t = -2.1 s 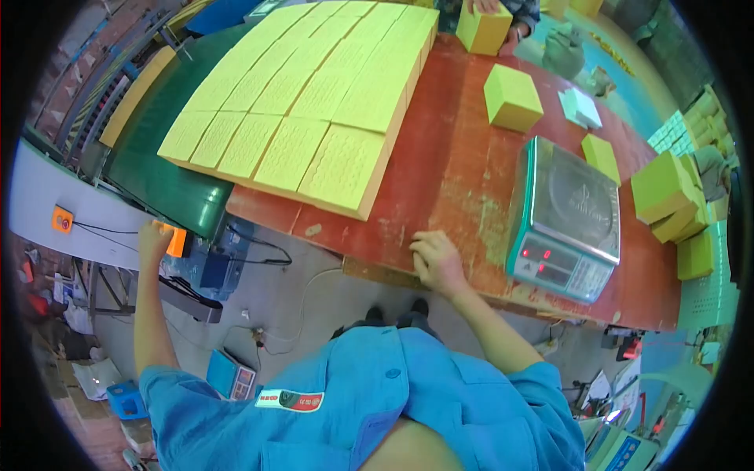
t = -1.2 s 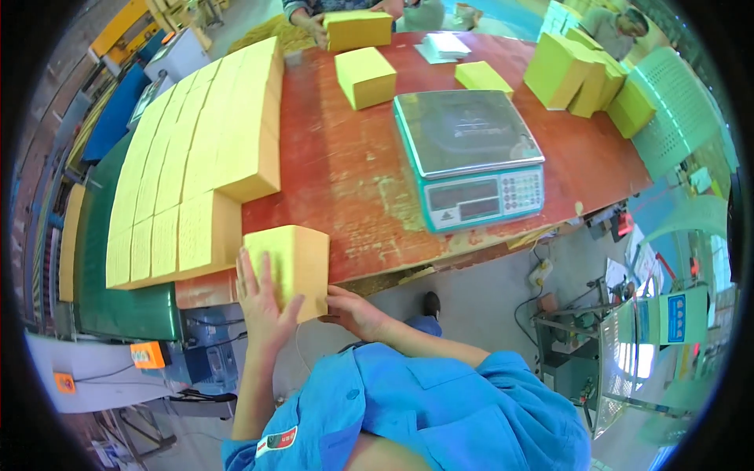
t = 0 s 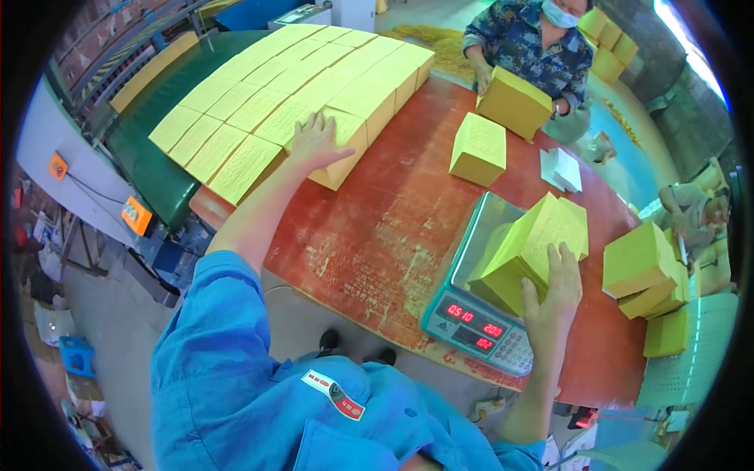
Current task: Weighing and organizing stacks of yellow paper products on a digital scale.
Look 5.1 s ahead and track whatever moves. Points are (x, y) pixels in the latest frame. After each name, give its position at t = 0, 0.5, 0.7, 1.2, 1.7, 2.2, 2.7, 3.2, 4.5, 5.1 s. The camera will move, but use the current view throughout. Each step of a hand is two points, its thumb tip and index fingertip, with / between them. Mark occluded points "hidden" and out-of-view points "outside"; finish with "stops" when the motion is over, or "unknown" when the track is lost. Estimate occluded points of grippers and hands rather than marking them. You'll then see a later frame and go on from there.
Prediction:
thick yellow paper stack: (530, 253) (515, 273) stops
thick yellow paper stack: (333, 147) (330, 241) (315, 248) (289, 274) (518, 225) (578, 220) (574, 216) (573, 225) stops
left hand: (350, 147)/(331, 116) (300, 256)/(332, 221) (258, 270)/(267, 257) (258, 282)/(281, 272) (427, 177)/(458, 181) (577, 174)/(565, 184) (568, 170)/(558, 176) (540, 166)/(538, 168) (335, 249)/(329, 221) (344, 247)/(338, 224)
right hand: (528, 286)/(552, 250) (362, 247)/(383, 212) (334, 270)/(359, 240) (302, 308)/(337, 275) (557, 282)/(534, 262) (595, 247)/(573, 245) (589, 243)/(570, 243) (592, 252)/(585, 240) (562, 353)/(574, 344) (562, 358)/(573, 348)

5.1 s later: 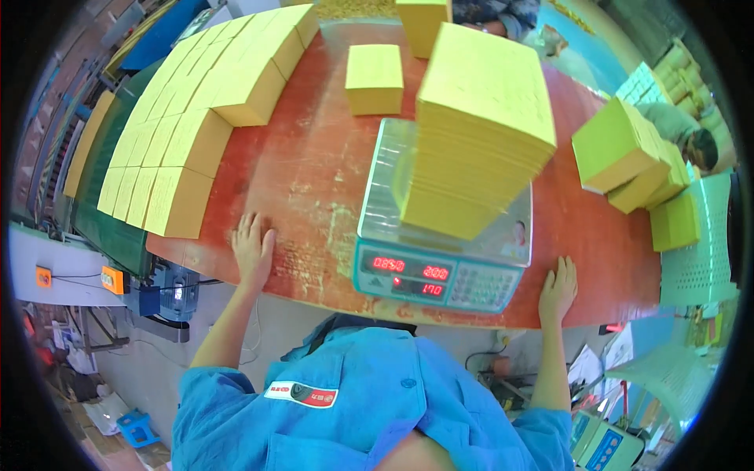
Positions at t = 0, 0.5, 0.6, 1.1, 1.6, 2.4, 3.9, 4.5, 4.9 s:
thin bunch of yellow paper sheets: hidden (369, 62) (373, 64) (369, 61) (325, 290) (359, 259) (493, 75) stops
left hand: (271, 232)/(258, 213) (370, 94)/(368, 82) (376, 93)/(373, 81) (348, 83)/(347, 81) (315, 326)/(316, 322) (291, 263)/(306, 234) (438, 56)/(426, 70) (260, 251)/(245, 232) (256, 264)/(241, 248)
right hand: (552, 273)/(562, 259) (558, 279)/(567, 263) (558, 279)/(567, 264) (555, 277)/(565, 263) (434, 318)/(422, 307) (420, 295)/(420, 262) (538, 101)/(543, 79) (563, 253)/(569, 242) (553, 271)/(557, 259)

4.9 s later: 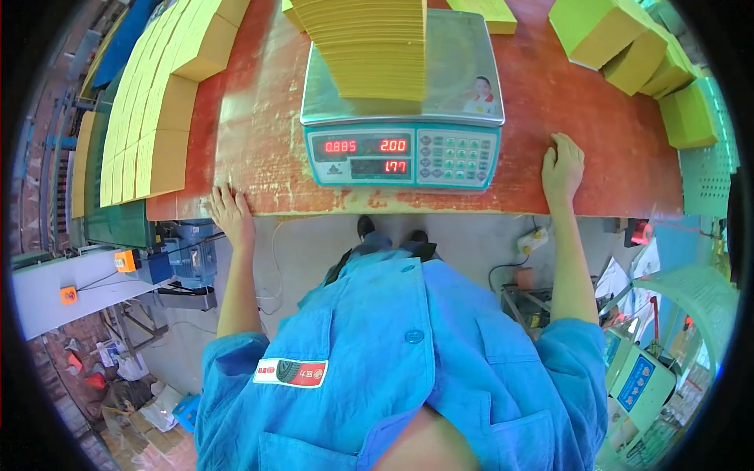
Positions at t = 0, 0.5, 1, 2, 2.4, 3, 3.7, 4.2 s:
thin bunch of yellow paper sheets: hidden hidden outside (295, 167) (264, 142) outside outside outside
left hand: (238, 194)/(223, 184) (240, 172)/(229, 159) (314, 3)/outside (290, 209)/(287, 205) (238, 184)/(247, 167) outside outside outside
right hand: (553, 150)/(555, 136) (553, 150)/(556, 136) (561, 159)/(561, 144) (317, 164)/(307, 175) (293, 158)/(283, 142) outside outside outside

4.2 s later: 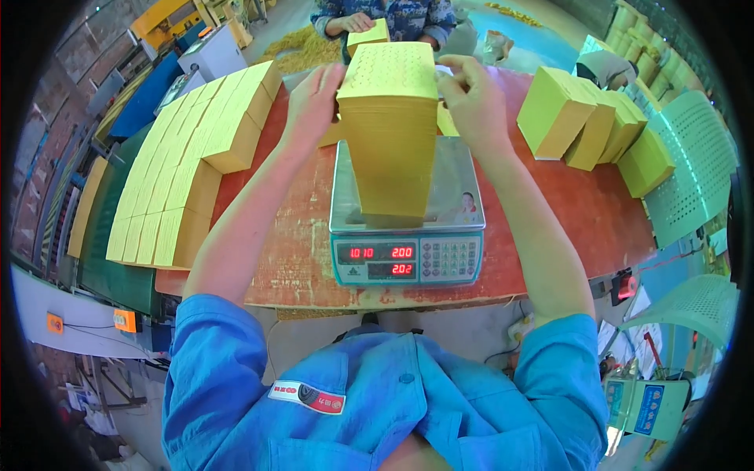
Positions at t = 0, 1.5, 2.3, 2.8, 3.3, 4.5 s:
thick yellow paper stack: (394, 194) (406, 213) (546, 217) (605, 218) (632, 197) (607, 168)
thick yellow paper stack: (390, 130) (383, 153) (524, 162) (608, 173) (643, 162) (620, 142)
thin bunch of yellow paper sheets: (390, 69) (365, 116) (473, 131) (591, 152) (638, 146) hidden
left hand: (337, 70)/(339, 89) (346, 101)/(361, 107) (459, 124)/(465, 135) (600, 153)/(594, 162) (641, 146)/(625, 150) (217, 183)/(218, 184)
right hand: (441, 81)/(446, 68) (433, 160)/(424, 156) (538, 244)/(520, 238) (610, 224)/(603, 223) (605, 247)/(613, 239) (353, 308)/(334, 291)

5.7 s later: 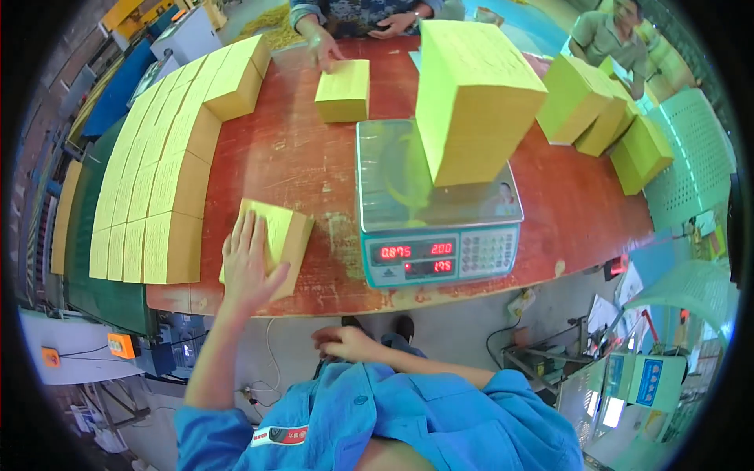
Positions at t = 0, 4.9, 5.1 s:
thick yellow paper stack: (271, 245) (247, 231) (247, 231)
right hand: (321, 346)/(313, 339) (351, 320)/(350, 314) (349, 323)/(349, 317)

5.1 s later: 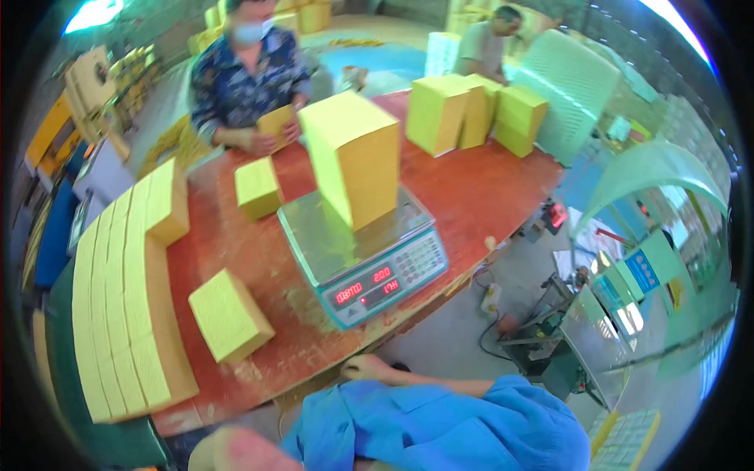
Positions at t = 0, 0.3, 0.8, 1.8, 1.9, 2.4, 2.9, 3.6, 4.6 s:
left hand: (302, 469)/(294, 456) (191, 311)/(178, 299) (241, 288)/(212, 274) (237, 290)/(209, 276) unknown
right hand: (346, 373)/(343, 369) (352, 370)/(351, 366) (366, 374)/(362, 370) (403, 362)/(400, 359) (403, 363)/(399, 359) (391, 367)/(388, 363) (387, 370)/(383, 366) (392, 374)/(388, 373) (390, 374)/(387, 371)

